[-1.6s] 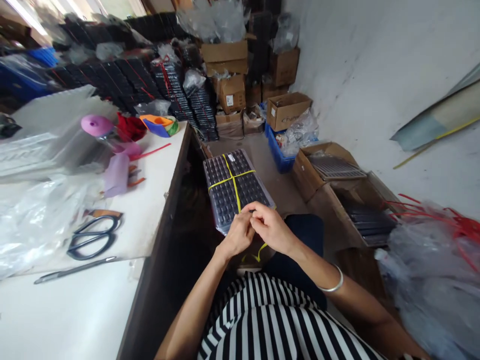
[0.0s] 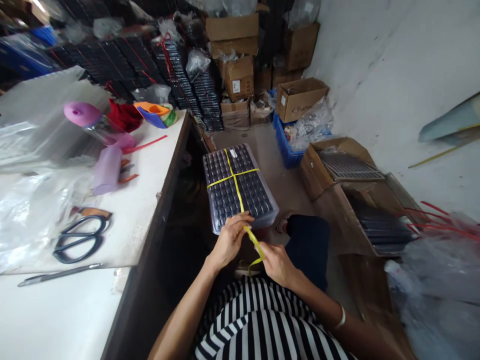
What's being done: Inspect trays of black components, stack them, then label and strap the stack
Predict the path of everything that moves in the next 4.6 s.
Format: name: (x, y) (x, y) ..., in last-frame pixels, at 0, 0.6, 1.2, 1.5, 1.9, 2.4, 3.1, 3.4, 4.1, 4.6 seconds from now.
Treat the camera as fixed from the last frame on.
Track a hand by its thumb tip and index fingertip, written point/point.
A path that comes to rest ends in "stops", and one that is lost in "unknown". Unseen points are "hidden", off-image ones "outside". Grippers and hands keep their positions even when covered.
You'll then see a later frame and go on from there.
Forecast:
yellow plastic strap: (245, 218) (240, 208) (244, 204) (242, 206) (240, 205) (241, 200) (242, 204) (243, 203) (242, 203) (240, 208)
left hand: (248, 227)/(255, 230) (238, 199)/(240, 208) (244, 198)/(241, 208) (242, 197)/(241, 207) (242, 195)/(241, 207) (239, 195)/(241, 206) (244, 213)/(246, 219) (241, 220)/(248, 219) (242, 217)/(251, 214) (245, 222)/(246, 221)
right hand: (260, 248)/(253, 251) (257, 236)/(251, 237) (279, 223)/(287, 207) (259, 232)/(249, 222) (249, 229)/(240, 227) (249, 227)/(245, 234) (249, 224)/(242, 226) (251, 213)/(248, 218) (246, 221)/(243, 225) (247, 222)/(246, 229)

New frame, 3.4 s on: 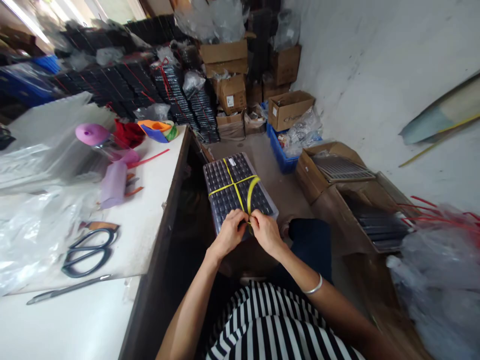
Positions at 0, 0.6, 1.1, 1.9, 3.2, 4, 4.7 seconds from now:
yellow plastic strap: (245, 208) (244, 208) (242, 212) (244, 211) (246, 218) (244, 212) (244, 209)
left hand: (244, 224)/(250, 223) (245, 221)/(253, 218) (248, 226)/(249, 225) (246, 224)/(243, 230) (254, 227)/(256, 230) (245, 234)/(245, 235) (254, 233)/(258, 222)
right hand: (253, 217)/(250, 222) (249, 225)/(246, 229) (250, 225)/(250, 232) (259, 225)/(261, 227) (260, 256)/(257, 266) (253, 225)/(249, 227) (264, 228)/(259, 232)

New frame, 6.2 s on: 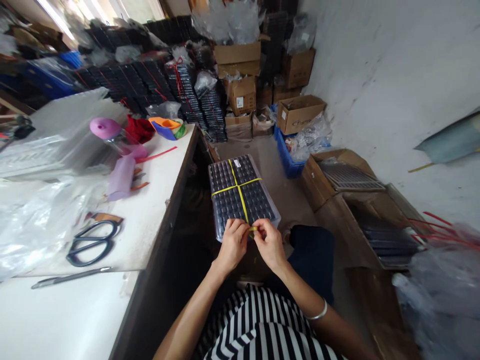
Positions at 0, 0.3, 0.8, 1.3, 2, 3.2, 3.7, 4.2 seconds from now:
yellow plastic strap: (245, 213) (245, 212) (244, 212) (244, 213) (245, 217) (247, 215) (246, 225) (239, 198)
left hand: (247, 230)/(253, 231) (250, 233)/(252, 236) (247, 235)/(249, 236) (249, 235)/(250, 235) (247, 235)/(252, 239) (250, 238)/(251, 248) (245, 249)/(249, 245) (251, 270)/(254, 270)
right hand: (258, 230)/(252, 227) (258, 227)/(250, 227) (254, 230)/(246, 233) (256, 233)/(247, 232) (254, 229)/(247, 234) (250, 212)/(249, 216) (188, 223)/(183, 222) (95, 248)/(77, 247)

